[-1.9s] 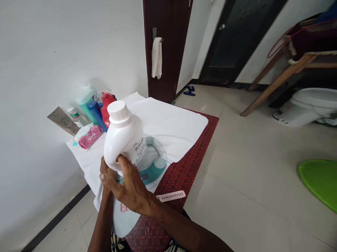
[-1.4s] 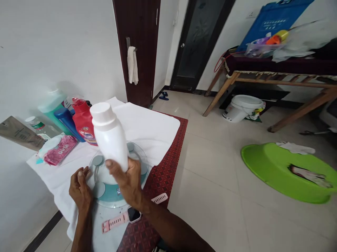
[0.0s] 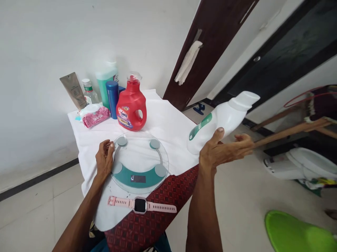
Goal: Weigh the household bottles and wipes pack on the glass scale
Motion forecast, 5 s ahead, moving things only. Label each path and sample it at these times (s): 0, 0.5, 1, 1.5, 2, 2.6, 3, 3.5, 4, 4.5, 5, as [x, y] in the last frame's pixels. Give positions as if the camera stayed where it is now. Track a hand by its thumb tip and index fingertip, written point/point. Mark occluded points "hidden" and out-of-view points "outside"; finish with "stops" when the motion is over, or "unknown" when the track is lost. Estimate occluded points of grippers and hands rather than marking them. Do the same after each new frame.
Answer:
red detergent bottle: [132, 106] [131, 110] [135, 106] [149, 136] [149, 140] [145, 140] [150, 130] [186, 113] [189, 113] [193, 112] [193, 112]
dark olive pump bottle: hidden hidden hidden [133, 103] [133, 103] [133, 103] [133, 103] [133, 103] [133, 103] [133, 106] [139, 108]
right hand: [217, 125]/[224, 131] [132, 103]/[139, 111] [136, 104]/[143, 115] [154, 139]/[161, 151] [165, 156]/[162, 152] [150, 151]/[154, 160] [160, 134]/[164, 147] [187, 109]/[187, 120] unknown

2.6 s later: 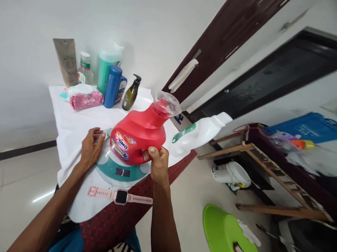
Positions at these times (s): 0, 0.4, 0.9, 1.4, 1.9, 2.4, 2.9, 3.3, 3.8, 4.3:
red detergent bottle: [141, 134] [148, 126] [177, 117] [180, 117] [183, 117] stops
dark olive pump bottle: [131, 94] [131, 94] [131, 94] [131, 94] [130, 98] [137, 102] [132, 138] [129, 141] [128, 137] [145, 113]
left hand: [105, 134]/[100, 130] [106, 133]/[100, 129] [107, 134]/[100, 129] [107, 135]/[101, 130] [106, 135]/[102, 130] [106, 136]/[102, 131] [105, 137]/[101, 130] [103, 135]/[98, 129] [130, 151]/[122, 129] [153, 127]/[139, 114]
right hand: [148, 145]/[147, 155] [162, 131]/[159, 144] [181, 114]/[178, 124] unknown

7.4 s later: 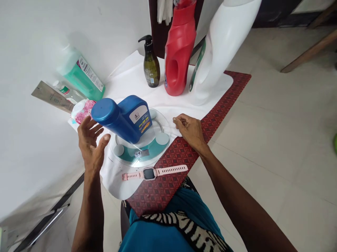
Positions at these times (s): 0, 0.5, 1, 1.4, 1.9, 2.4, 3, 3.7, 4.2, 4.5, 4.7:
blue bottle: [124, 119] [125, 115] [144, 72] [151, 73] stops
pink wipes pack: [83, 112] [83, 112] [83, 112] [83, 112] [83, 112] [86, 110] [87, 115] [140, 130] [139, 133] [141, 130] [134, 128]
left hand: [109, 135]/[93, 117] [135, 131]/[124, 129] [149, 88]/[136, 80] [151, 84]/[142, 78] [140, 85]/[127, 77] [87, 109]/[73, 112] [92, 119]/[79, 119] [139, 141]/[128, 130] [129, 139]/[109, 115] [140, 143]/[127, 124] [133, 136]/[121, 125]

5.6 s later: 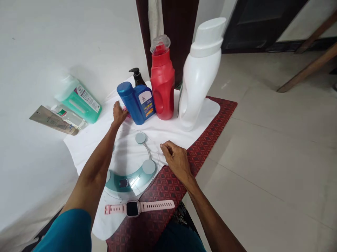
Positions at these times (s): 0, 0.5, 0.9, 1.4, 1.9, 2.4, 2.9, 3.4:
translucent jug of green liquid: [80, 100] [80, 100] [79, 105] [77, 111] [54, 135] [91, 143] [89, 139] [95, 118]
left hand: [130, 108]/[122, 102] [92, 101]/[67, 97] unknown
right hand: [161, 145]/[166, 154] [159, 146]/[163, 154] [158, 146]/[163, 154] [158, 145]/[163, 154] [159, 147]/[162, 154] [159, 146]/[163, 154] [158, 145]/[163, 153] [178, 139]/[172, 150]

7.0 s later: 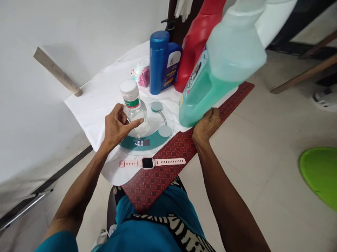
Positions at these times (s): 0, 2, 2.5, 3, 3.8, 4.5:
small clear bottle with white cap: [135, 109] [178, 79] stops
beige squeeze tube: [57, 71] [50, 70] [54, 75] [56, 86] [138, 82] [141, 49]
left hand: [143, 119]/[128, 115] [68, 69]/[44, 76] [71, 81]/[69, 81] [123, 93]/[120, 93] [143, 114]/[137, 104] [138, 72]/[135, 72]

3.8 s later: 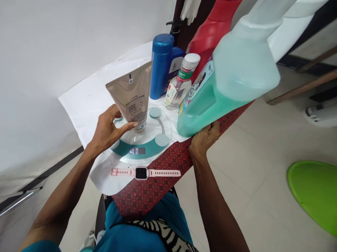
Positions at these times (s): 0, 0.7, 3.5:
translucent jug of green liquid: [229, 77] [229, 77] [186, 98]
beige squeeze tube: [133, 97] [142, 53] [117, 77]
left hand: [139, 123]/[133, 110] [138, 74]/[135, 74] [108, 117]/[106, 113]
right hand: [209, 122]/[203, 123] [209, 119]/[203, 123] [187, 100]/[176, 116]

